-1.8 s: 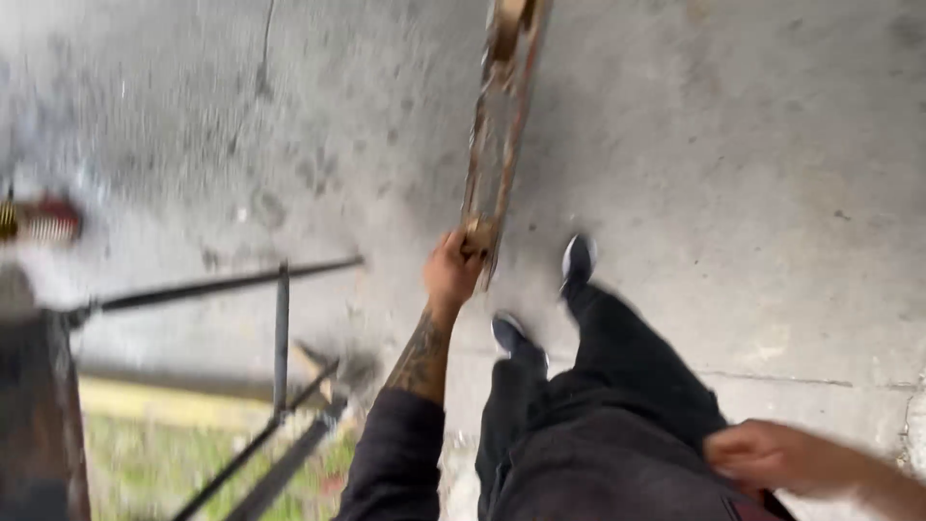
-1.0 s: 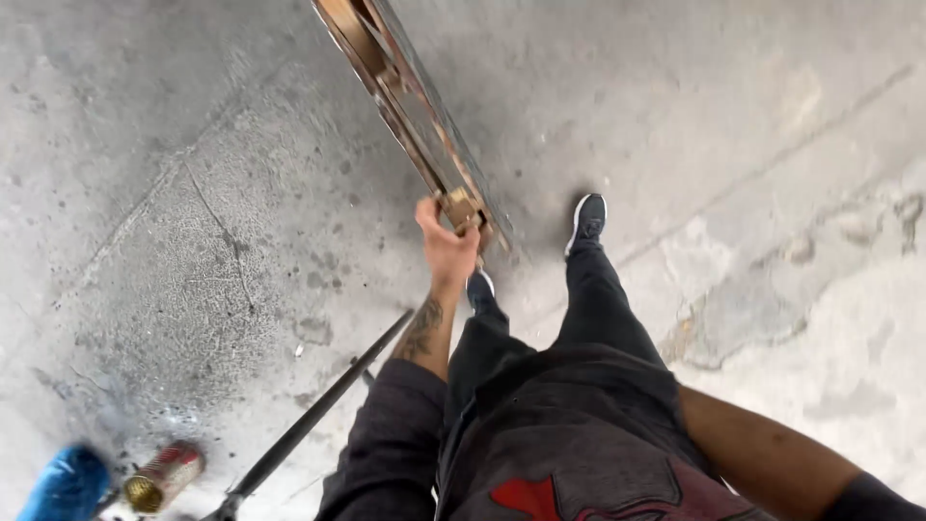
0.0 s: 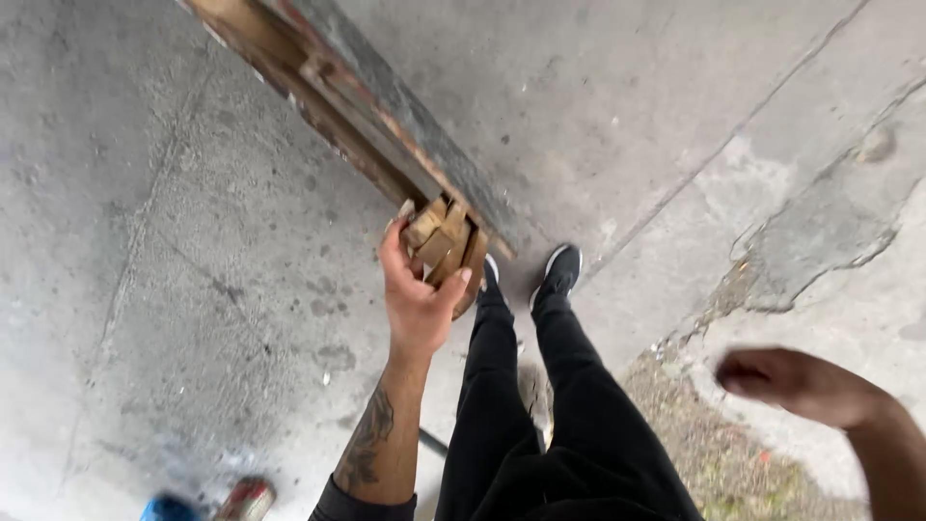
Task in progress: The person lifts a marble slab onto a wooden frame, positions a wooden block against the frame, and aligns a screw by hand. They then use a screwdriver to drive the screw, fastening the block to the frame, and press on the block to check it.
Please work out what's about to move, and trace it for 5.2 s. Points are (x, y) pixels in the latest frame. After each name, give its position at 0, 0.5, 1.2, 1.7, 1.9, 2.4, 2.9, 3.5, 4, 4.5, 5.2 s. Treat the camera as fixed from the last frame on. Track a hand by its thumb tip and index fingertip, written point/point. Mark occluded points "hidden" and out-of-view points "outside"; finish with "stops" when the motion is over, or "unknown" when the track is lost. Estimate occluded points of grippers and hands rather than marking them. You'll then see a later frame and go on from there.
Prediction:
folded wooden frame with marble-patterned panels: (354, 109) (405, 116) (407, 120) (408, 122) (404, 130) (395, 131) (383, 136) (377, 134) (353, 133) (354, 135) (358, 128)
left hand: (460, 269)/(404, 216) (450, 256)/(406, 206) (451, 252)/(412, 199) (456, 249)/(420, 193) (456, 251)/(421, 193) (455, 253)/(420, 195) (448, 257)/(415, 202) (448, 255)/(421, 205) (443, 262)/(414, 212) stops
right hand: (717, 387)/(724, 386) (499, 299)/(504, 280) (495, 295)/(501, 283) (505, 288)/(521, 269) (506, 284)/(520, 273) (500, 278)/(508, 274) (490, 289)/(506, 280) (498, 292)/(508, 283) (499, 298)/(507, 292) (505, 297)/(512, 296) (480, 298)/(494, 292)

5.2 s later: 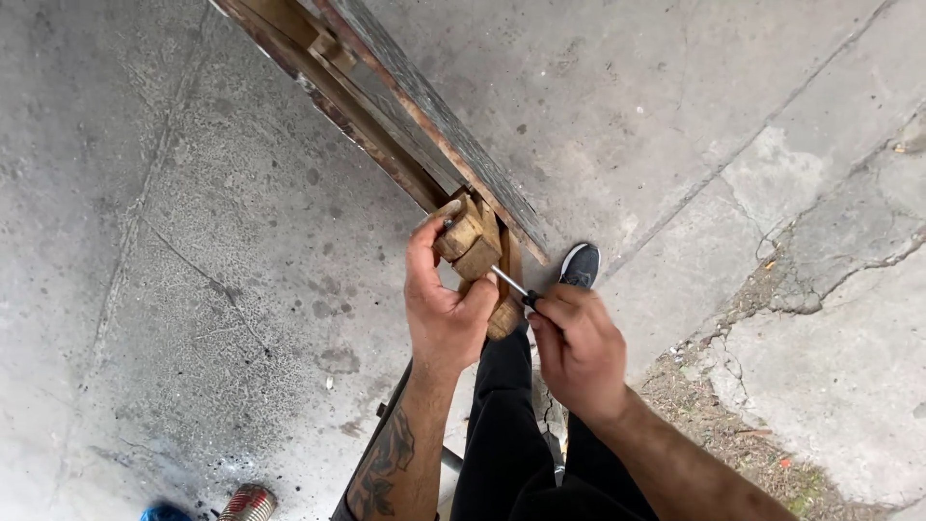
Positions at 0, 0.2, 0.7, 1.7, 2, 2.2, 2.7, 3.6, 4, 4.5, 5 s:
folded wooden frame with marble-patterned panels: (379, 109) (383, 105) (399, 99) (401, 78) (413, 70) (420, 70) (409, 68) (417, 79) (423, 76) (418, 77) (439, 76)
right hand: (525, 316)/(542, 309) (533, 312)/(542, 312) (533, 308)/(540, 313) (537, 304)/(546, 290) (541, 303)/(545, 298) (534, 310)/(548, 293) (530, 312)/(545, 302) (535, 315)/(537, 281) (533, 323)/(541, 289) (538, 328)/(547, 293) (542, 317)/(558, 296)

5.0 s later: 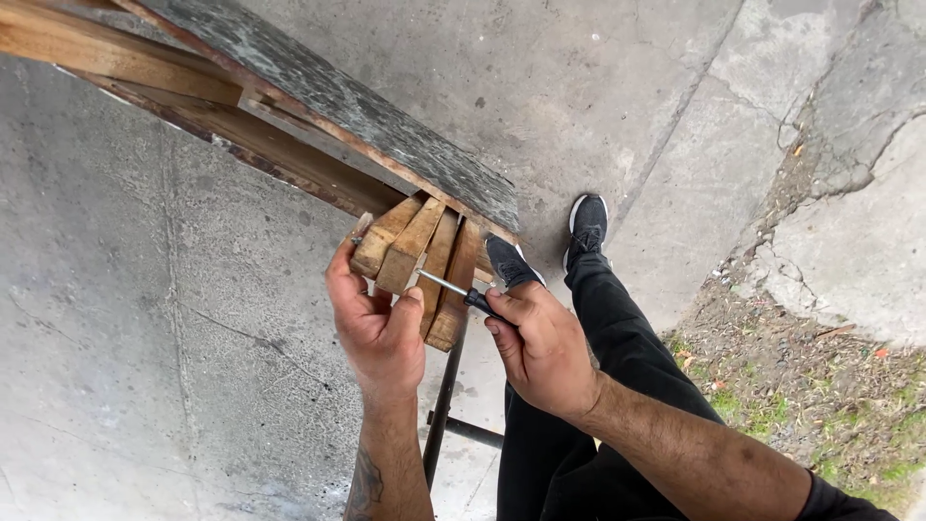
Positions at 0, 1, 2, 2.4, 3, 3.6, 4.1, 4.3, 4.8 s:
folded wooden frame with marble-patterned panels: (292, 123) (292, 128) (292, 124) (285, 127) (250, 104) (255, 108) (251, 98) (256, 112) (250, 115)
right hand: (487, 321)/(492, 298) (485, 322)/(491, 298) (486, 305)/(499, 288) (477, 308)/(490, 303) (469, 298)/(480, 301) (481, 304)/(484, 287) (477, 312)/(486, 306) (483, 314)/(482, 288) (484, 299)/(491, 300)

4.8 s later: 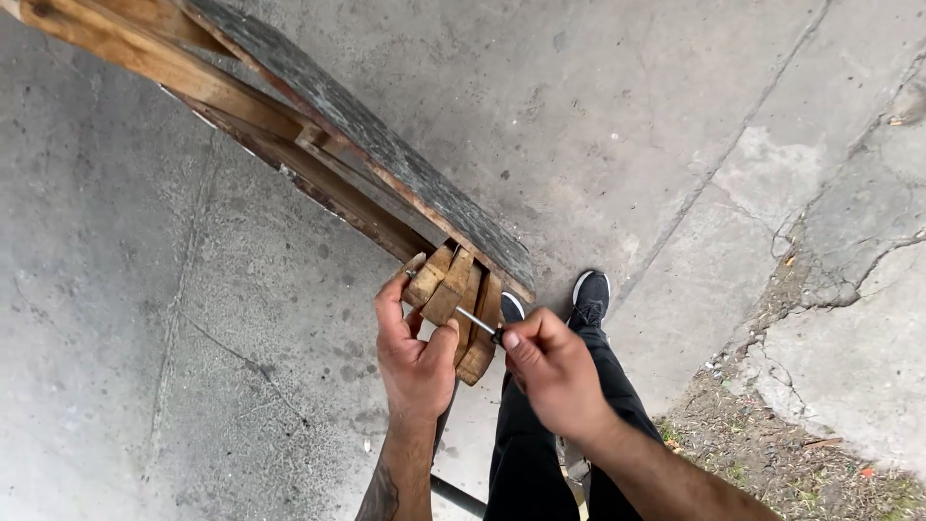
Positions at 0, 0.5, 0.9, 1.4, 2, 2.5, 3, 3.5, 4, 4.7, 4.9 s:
folded wooden frame with marble-patterned panels: (340, 162) (348, 162) (361, 159) (361, 155) (346, 159) (352, 163) (343, 164) (347, 153) (315, 154) (299, 179) (302, 175)
black-handled screwdriver: (498, 336) (478, 327) (499, 336) (481, 320) (490, 346) (476, 320) (486, 344) (474, 321) (498, 334) (495, 346) (500, 348)
left hand: (443, 321)/(409, 274) (445, 320)/(408, 272) (450, 316)/(415, 267) (449, 318)/(413, 271) (441, 327)/(401, 278) (445, 322)/(407, 273) (436, 329)/(398, 280) (444, 323)/(407, 273) (443, 321)/(414, 275) (431, 338)/(401, 289) (436, 334)/(406, 287)
right hand: (505, 345)/(511, 347) (496, 354)/(482, 330) (512, 329)/(491, 329) (502, 358)/(478, 316) (502, 333)/(476, 325) (491, 355)/(471, 313) (498, 338)/(471, 323) (489, 353)/(472, 317) (510, 334)/(482, 316) (511, 341)/(488, 333) (511, 334)/(488, 326)

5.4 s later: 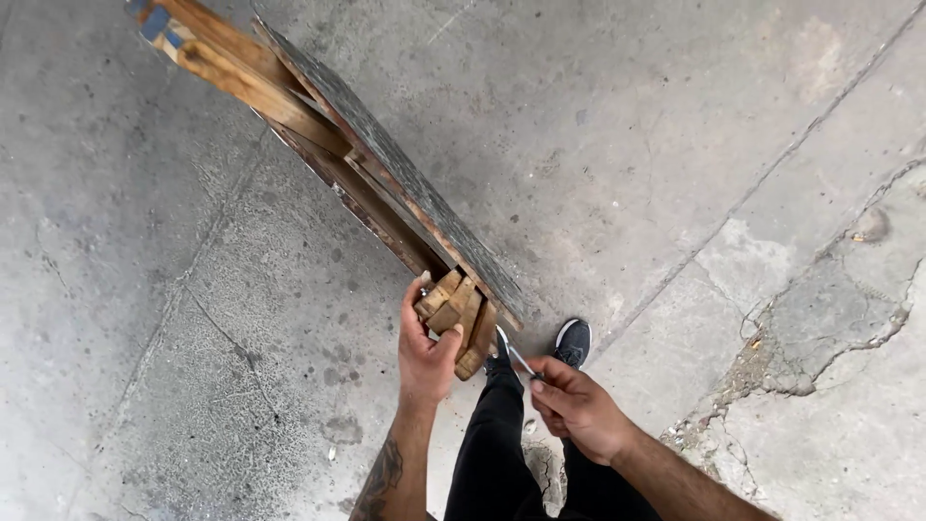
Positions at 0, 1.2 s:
folded wooden frame with marble-patterned panels: (369, 185) (400, 191)
left hand: (453, 326)/(419, 282) (386, 276)/(403, 263)
right hand: (535, 385)/(519, 369) (479, 236)/(488, 242)

